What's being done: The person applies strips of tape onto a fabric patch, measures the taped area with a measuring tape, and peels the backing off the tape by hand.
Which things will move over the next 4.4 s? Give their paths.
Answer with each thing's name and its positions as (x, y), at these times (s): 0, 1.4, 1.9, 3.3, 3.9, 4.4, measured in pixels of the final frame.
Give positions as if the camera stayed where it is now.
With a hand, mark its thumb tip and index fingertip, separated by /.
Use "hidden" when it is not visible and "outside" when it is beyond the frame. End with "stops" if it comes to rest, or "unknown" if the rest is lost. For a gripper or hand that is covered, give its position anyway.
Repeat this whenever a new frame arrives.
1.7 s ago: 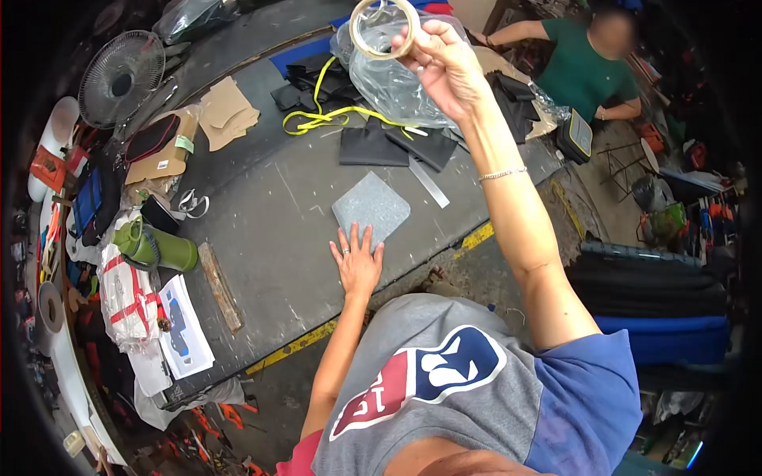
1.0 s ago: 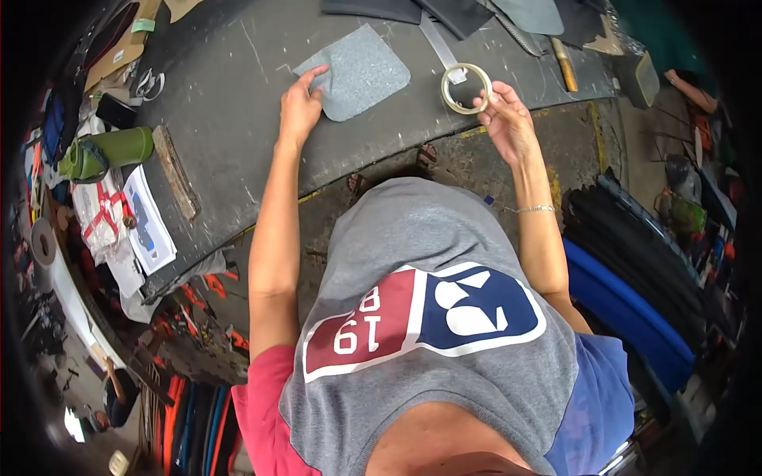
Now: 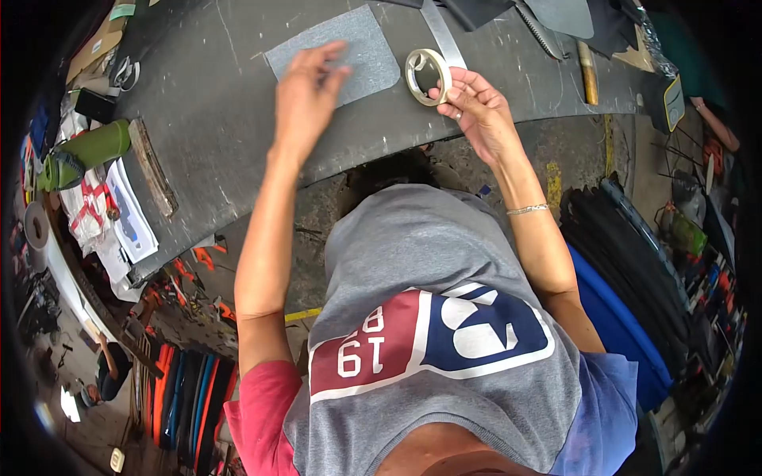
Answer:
roll of white tape: (427, 77) (418, 90) (426, 95) (437, 117) (423, 115) (433, 103)
left hand: (347, 70)/(341, 43) (402, 79)/(413, 65) (410, 82)/(423, 68) (414, 128)/(413, 116) (406, 119)/(402, 107) (397, 92)/(381, 70)
right hand: (451, 89)/(443, 71) (435, 105)/(429, 104) (444, 104)/(435, 106) (425, 139)/(423, 124) (418, 131)/(415, 125) (431, 121)/(427, 112)

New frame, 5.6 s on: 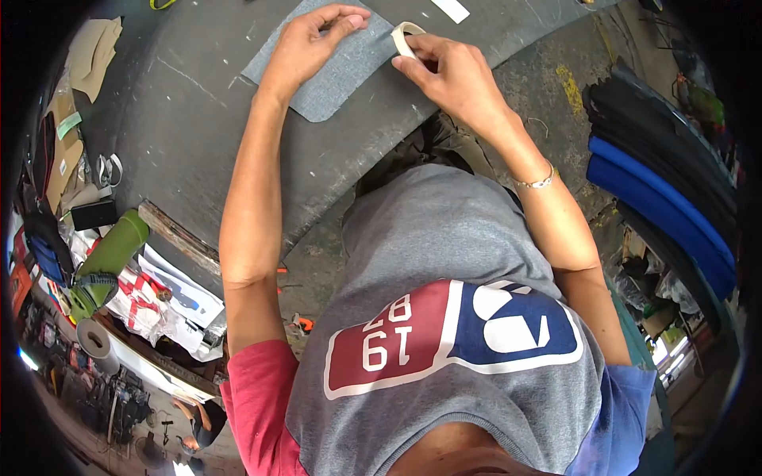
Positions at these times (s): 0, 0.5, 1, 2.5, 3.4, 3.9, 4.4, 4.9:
roll of white tape: (408, 42) (401, 38) (416, 41) (429, 94) stops
left hand: (362, 23)/(363, 19) (384, 34)/(380, 29) (362, 16)/(363, 20) (348, 16)/(337, 16) stops
right hand: (398, 60)/(409, 53) (389, 57)/(399, 48) (400, 50)/(405, 28) (406, 56)/(405, 56) (405, 52)/(394, 46) (402, 53)/(406, 55) stops

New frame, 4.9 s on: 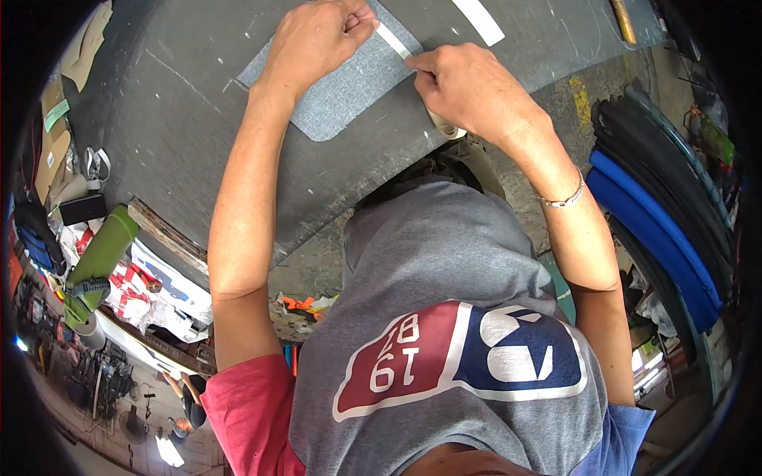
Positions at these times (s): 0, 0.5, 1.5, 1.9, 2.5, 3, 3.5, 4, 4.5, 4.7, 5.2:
roll of white tape: (446, 125) (448, 125) (452, 103) (453, 114) (447, 113) (443, 113) (443, 109) (444, 111) (475, 101) (504, 109) (500, 112)
silver utility knife: hidden hidden outside outside outside (423, 66) (433, 47) (431, 49) (428, 54) outside outside
left hand: (371, 25)/(357, 23) (368, 25)/(352, 24) (395, 42)/(386, 55) (459, 79)/(413, 70) (448, 97)/(398, 81) (443, 89)/(400, 92) (431, 79)/(415, 80) (436, 82)/(416, 80) (467, 78)/(443, 72) (511, 101)/(477, 82) (499, 107)/(460, 84)
right hand: (425, 77)/(427, 76) (424, 76)/(429, 77) (423, 87)/(444, 61) (503, 86)/(492, 55) outside (411, 62)/(381, 52) (440, 41)/(404, 41) (441, 42)/(408, 43) (441, 47)/(409, 46) outside (519, 136)/(510, 119)

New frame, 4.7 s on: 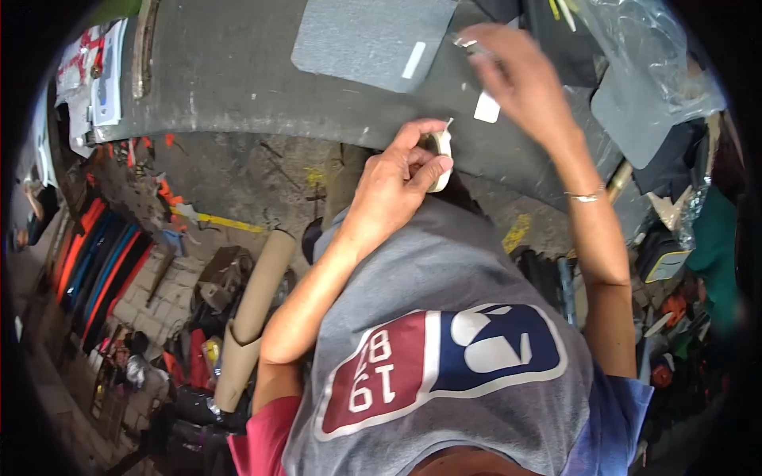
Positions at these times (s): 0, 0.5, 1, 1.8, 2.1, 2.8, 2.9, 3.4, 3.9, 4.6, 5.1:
roll of white tape: (438, 159) (428, 154) (414, 130) (374, 133) (402, 130) (442, 105) (445, 105) (444, 104) (443, 102) hidden hidden
silver utility knife: (479, 51) (564, 83) stops
left hand: (449, 158)/(439, 127) (435, 153)/(425, 117) (362, 73)/(369, 58) (347, 76)/(343, 70) (351, 79)/(345, 75) (357, 70)/(351, 64) (361, 71)/(354, 64) (363, 67)/(357, 64) stops
right hand: (482, 60)/(471, 36) (429, 183)/(436, 170) (389, 156)/(406, 141) (369, 163)/(387, 149) (392, 141)/(414, 128) (434, 117)/(417, 87) (437, 116)/(418, 87) (440, 112)/(418, 86) (438, 114)/(425, 92) (438, 107)/(421, 82) (439, 107)/(421, 84)

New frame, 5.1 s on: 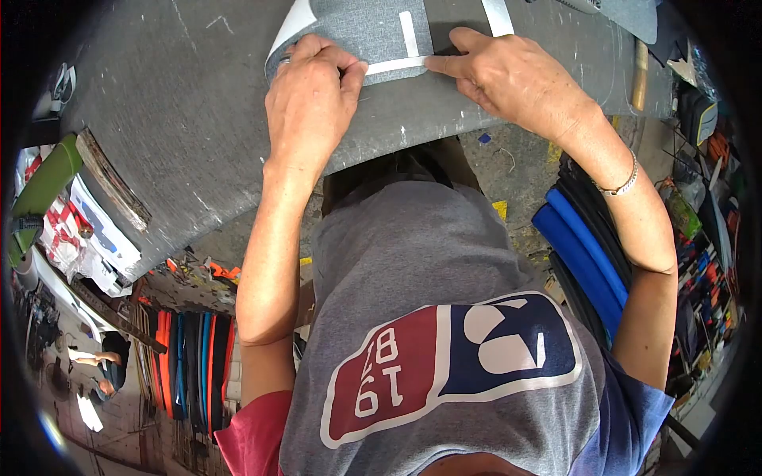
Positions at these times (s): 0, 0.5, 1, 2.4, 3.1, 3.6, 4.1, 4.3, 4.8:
yellow measuring tape: hidden hidden hidden hidden hidden hidden outside outside (419, 4)
left hand: (358, 66)/(347, 68) (358, 68)/(349, 68) (359, 67)/(346, 68) (356, 69)/(344, 62) (409, 65)/(393, 17) (408, 67)/(387, 23) unknown
right hand: (467, 73)/(433, 57) (464, 74)/(434, 58) (462, 73)/(434, 59) (461, 76)/(435, 58) (486, 56)/outside unknown

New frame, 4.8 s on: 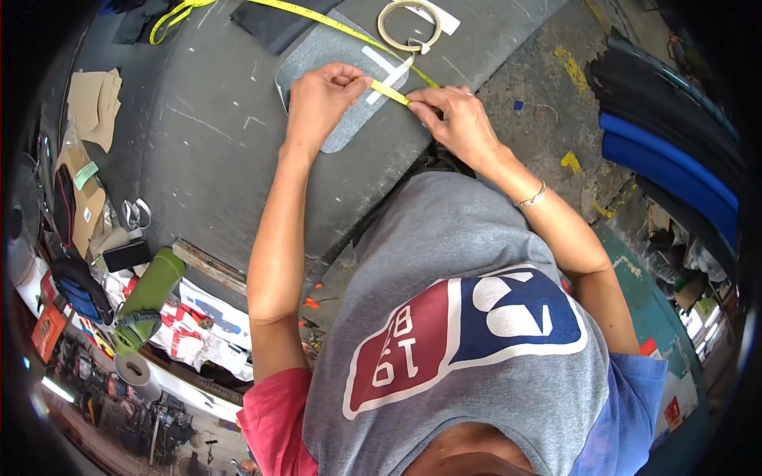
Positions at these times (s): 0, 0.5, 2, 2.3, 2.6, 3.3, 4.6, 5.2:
yellow measuring tape: (357, 42) (365, 54) (374, 60) (373, 60) (374, 60) (373, 59) (370, 48) (389, 70)
right hand: (414, 107)/(410, 100) (411, 125)/(403, 114) (414, 129)/(404, 119) (413, 129)/(404, 118) (413, 129)/(404, 118) (414, 128)/(404, 118) (431, 96)/(428, 86) (400, 52)/(404, 39)

